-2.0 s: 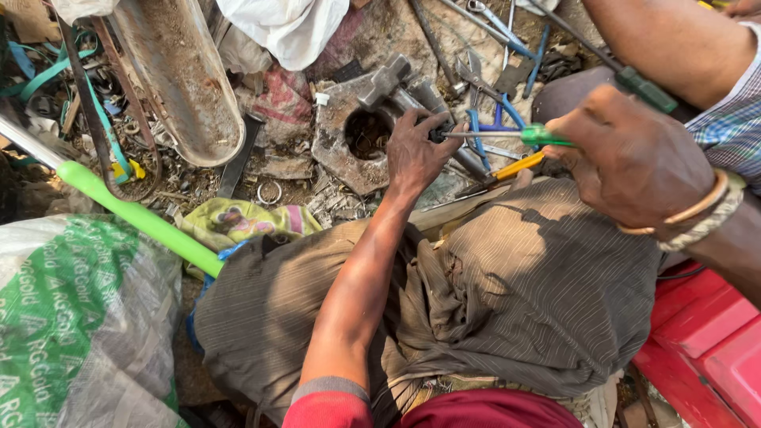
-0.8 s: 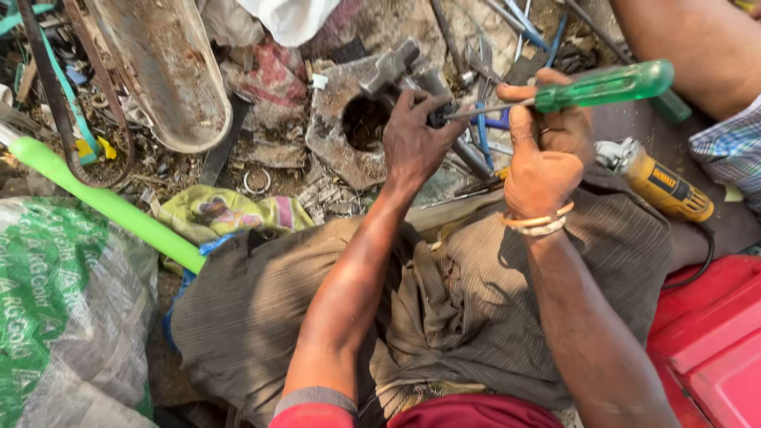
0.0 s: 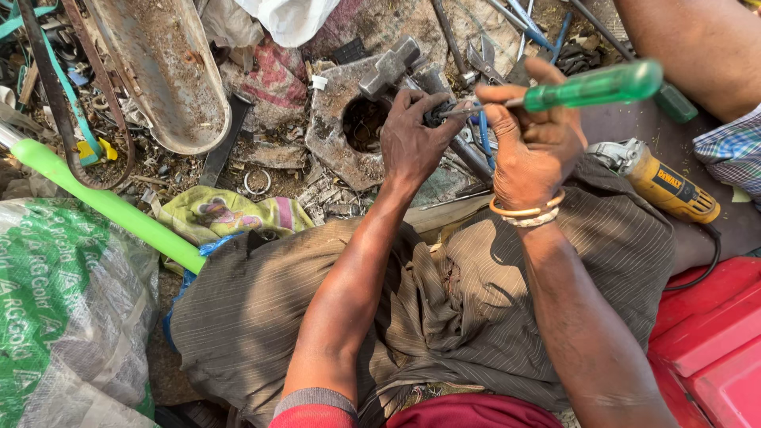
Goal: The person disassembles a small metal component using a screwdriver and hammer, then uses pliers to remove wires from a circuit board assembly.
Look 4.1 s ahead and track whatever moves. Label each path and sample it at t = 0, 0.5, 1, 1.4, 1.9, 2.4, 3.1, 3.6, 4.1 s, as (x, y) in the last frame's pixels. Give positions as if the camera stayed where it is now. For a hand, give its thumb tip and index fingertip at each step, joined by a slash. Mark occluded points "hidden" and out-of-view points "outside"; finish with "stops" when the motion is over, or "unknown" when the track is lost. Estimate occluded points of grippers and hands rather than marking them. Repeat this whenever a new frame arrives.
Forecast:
green-handled screwdriver: (545, 99) (531, 97) (514, 110) (489, 154) (445, 187) (445, 183) (406, 198) (463, 236) (436, 268)
small black and silver metal component: (435, 113) (437, 116) (473, 135) (452, 200) (416, 244) (419, 226) (367, 217) (306, 204) (295, 202)
left hand: (465, 118)/(444, 100) (464, 122)/(443, 100) (486, 107)/(455, 114) (445, 181)/(433, 177) (400, 248)/(382, 244) outside (351, 199)/(367, 189) (279, 180)/(288, 174) (260, 184)/(270, 177)
right hand: (490, 106)/(522, 78) (474, 100)/(490, 82) (527, 106)/(479, 125) (474, 172)/(448, 169) (421, 217)/(412, 199) (437, 192)/(416, 191) (415, 225)/(405, 177) (443, 268)/(432, 219) (437, 298)/(432, 252)

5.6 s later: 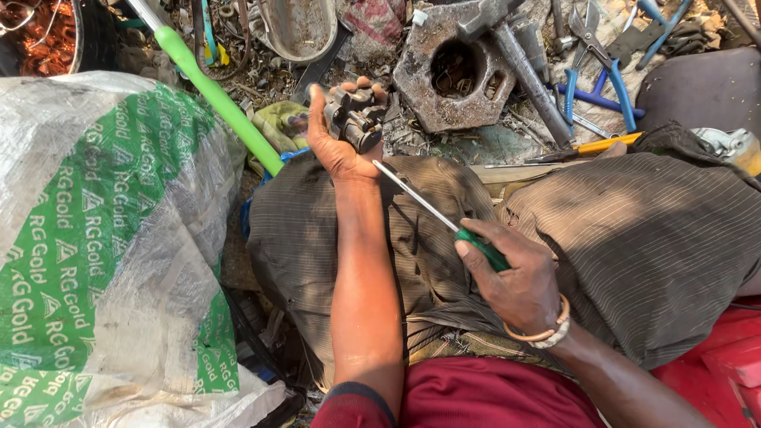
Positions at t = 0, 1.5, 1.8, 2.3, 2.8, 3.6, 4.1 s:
green-handled screwdriver: (461, 234) (452, 219) (456, 224) (443, 223) (444, 228) (438, 213) (441, 207)
left hand: (309, 85)/(335, 88) (331, 106)/(350, 93) (339, 108)/(346, 96) (338, 97)/(355, 85) (328, 117)/(342, 107) (321, 119)/(341, 102) (313, 124)/(330, 111)
right hand: (459, 246)/(467, 220) (452, 237)/(459, 209) (466, 227)/(457, 217) (457, 212)/(436, 208) (454, 221)/(431, 213) (443, 205)/(429, 207) (455, 205)/(435, 199)

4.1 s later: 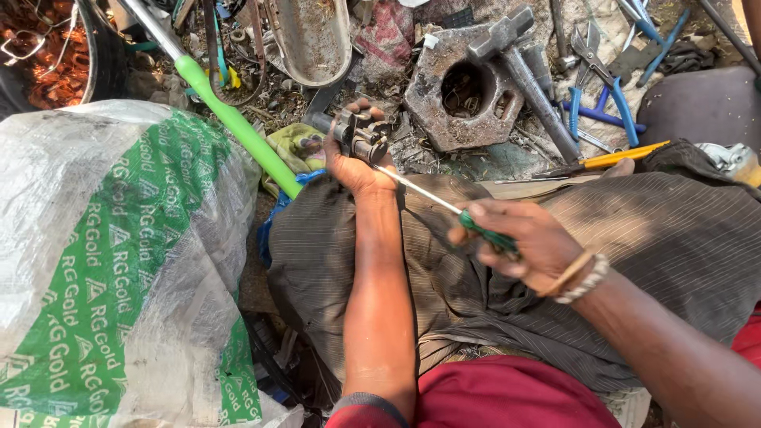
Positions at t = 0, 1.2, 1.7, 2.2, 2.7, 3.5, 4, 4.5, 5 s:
green-handled screwdriver: (461, 215) (448, 215) (438, 209) (455, 209) (452, 206) (462, 209) (469, 207) (466, 202) (466, 193)
left hand: (325, 132)/(342, 119) (328, 125)/(346, 109) (324, 122)/(345, 105) (327, 118)/(341, 99) (327, 117)/(344, 97) stops
right hand: (477, 214)/(454, 207) (451, 211)/(452, 199) (445, 211)/(442, 198) (459, 207)/(452, 205) (457, 207)/(453, 207) (471, 210)/(467, 178) (473, 207)/(471, 182) (474, 192)/(461, 204) (472, 200)/(476, 191)

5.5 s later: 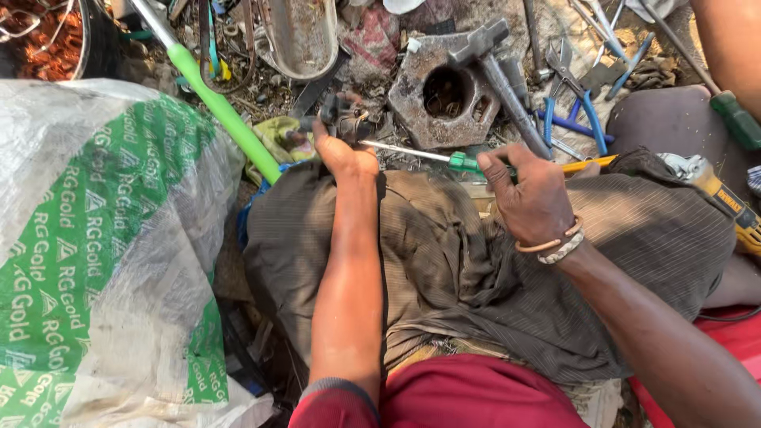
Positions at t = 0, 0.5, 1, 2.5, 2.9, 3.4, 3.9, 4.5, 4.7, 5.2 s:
green-handled screwdriver: (452, 159) (458, 144) (458, 136) (407, 125) (313, 223) (462, 177) (505, 206) (468, 186) (454, 135) (425, 117)
small black and silver metal component: (345, 121) (352, 113) (354, 113) (363, 115) (385, 123) (372, 119) (371, 125) (375, 115) (382, 122) (392, 124)
left hand: (315, 102)/(333, 85) (323, 105)/(341, 89) (327, 105)/(343, 92) (341, 106)/(359, 103) (356, 104)/(372, 101) (348, 98)/(363, 97) (339, 97)/(360, 97) (351, 103)/(373, 99) (357, 100)/(383, 96) (364, 82)/(376, 85)
right hand: (479, 154)/(487, 148) (476, 157)/(492, 128) (481, 151)/(505, 97) (388, 137)/(397, 146) (270, 245)/(276, 230) (435, 204)/(440, 175) (570, 252)/(520, 206) (474, 219)/(471, 191) (417, 167)/(433, 136) (414, 162)/(417, 130)

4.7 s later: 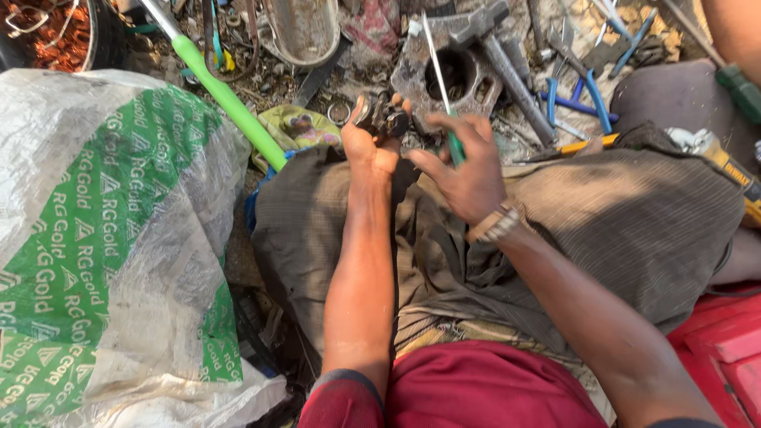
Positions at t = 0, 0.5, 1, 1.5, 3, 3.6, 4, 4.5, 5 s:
green-handled screwdriver: (449, 119) (421, 103) (441, 206) (440, 200) (438, 172) (445, 178) (442, 184) (446, 170) (451, 144)
small black and silver metal component: (382, 115) (390, 115) (363, 112) (364, 110) (347, 109) (346, 113) (341, 118) (343, 106) (341, 116)
left hand: (357, 95)/(382, 90) (361, 75)/(374, 77) (335, 89)/(351, 86) (338, 90)/(353, 86) (319, 93)/(329, 81) (317, 93)/(328, 81) (316, 96)/(325, 82) (315, 97)/(326, 86) (311, 110)/(323, 98)
right hand: (415, 152)/(430, 121) (412, 149)/(414, 117) (448, 223)/(451, 193) (447, 222)/(447, 191) (447, 182)/(450, 150) (454, 181)/(447, 166) (449, 175)/(439, 175) (449, 171)/(438, 184) (463, 154)/(483, 126)

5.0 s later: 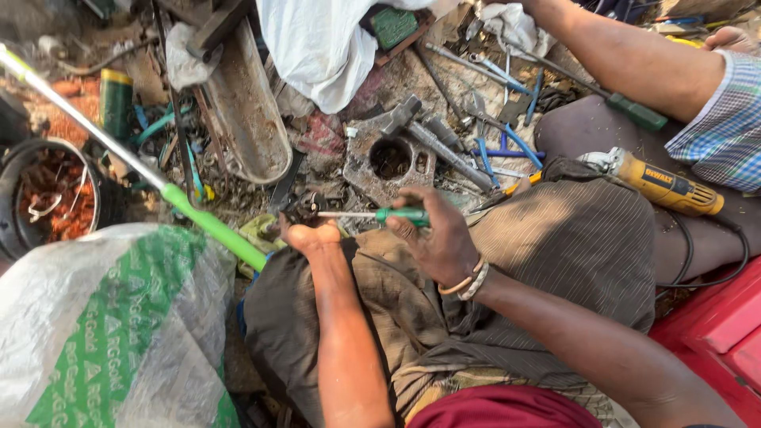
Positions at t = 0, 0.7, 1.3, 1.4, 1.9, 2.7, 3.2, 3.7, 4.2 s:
green-handled screwdriver: (378, 215) (378, 204) (371, 176) (359, 172) (366, 157) (366, 158) (340, 176) (337, 196) outside
small black and silver metal component: (306, 209) (310, 213) (322, 202) (329, 201) (333, 203) (333, 200) (329, 201) (319, 210) (339, 201)
small dark metal end piece: hidden hidden hidden hidden hidden hidden hidden (314, 220) outside
left hand: (279, 211)/(287, 198) (287, 207)/(294, 198) (288, 197)/(306, 184) (295, 197)/(314, 186) (301, 196)/(322, 184) (302, 198)/(325, 188) (304, 197)/(322, 186) (290, 208)/(314, 193) (315, 201)/(338, 186)
right hand: (389, 221)/(401, 195) (393, 210)/(406, 176) (332, 183)/(349, 165) (329, 188)/(343, 159) (326, 183)/(332, 160) (337, 190)/(332, 162) (326, 195)/(325, 164) (323, 221)/(326, 201) outside

